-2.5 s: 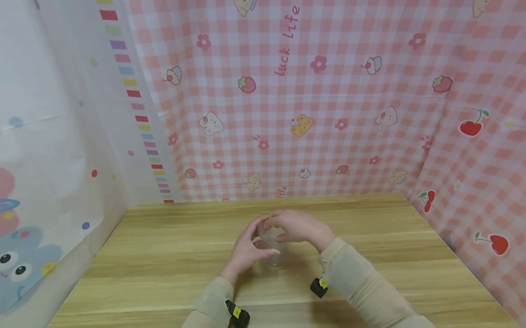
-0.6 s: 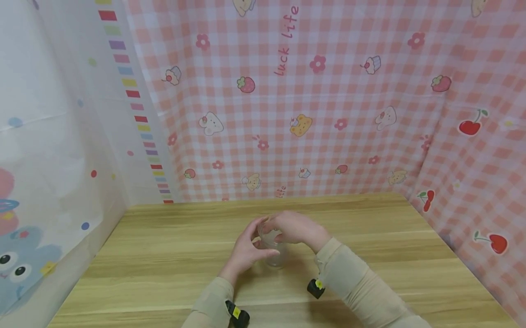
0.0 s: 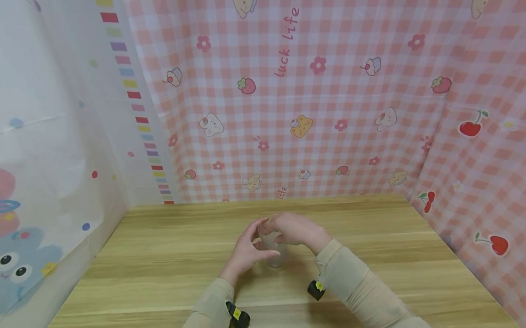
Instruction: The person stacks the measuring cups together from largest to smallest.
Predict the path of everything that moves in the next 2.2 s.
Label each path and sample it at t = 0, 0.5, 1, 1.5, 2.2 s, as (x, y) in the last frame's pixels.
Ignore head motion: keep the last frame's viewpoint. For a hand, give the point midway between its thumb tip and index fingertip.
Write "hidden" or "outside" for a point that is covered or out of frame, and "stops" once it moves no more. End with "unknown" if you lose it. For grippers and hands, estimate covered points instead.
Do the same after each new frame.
right hand: (267, 236) (267, 236) (266, 235) (269, 233) (284, 226)

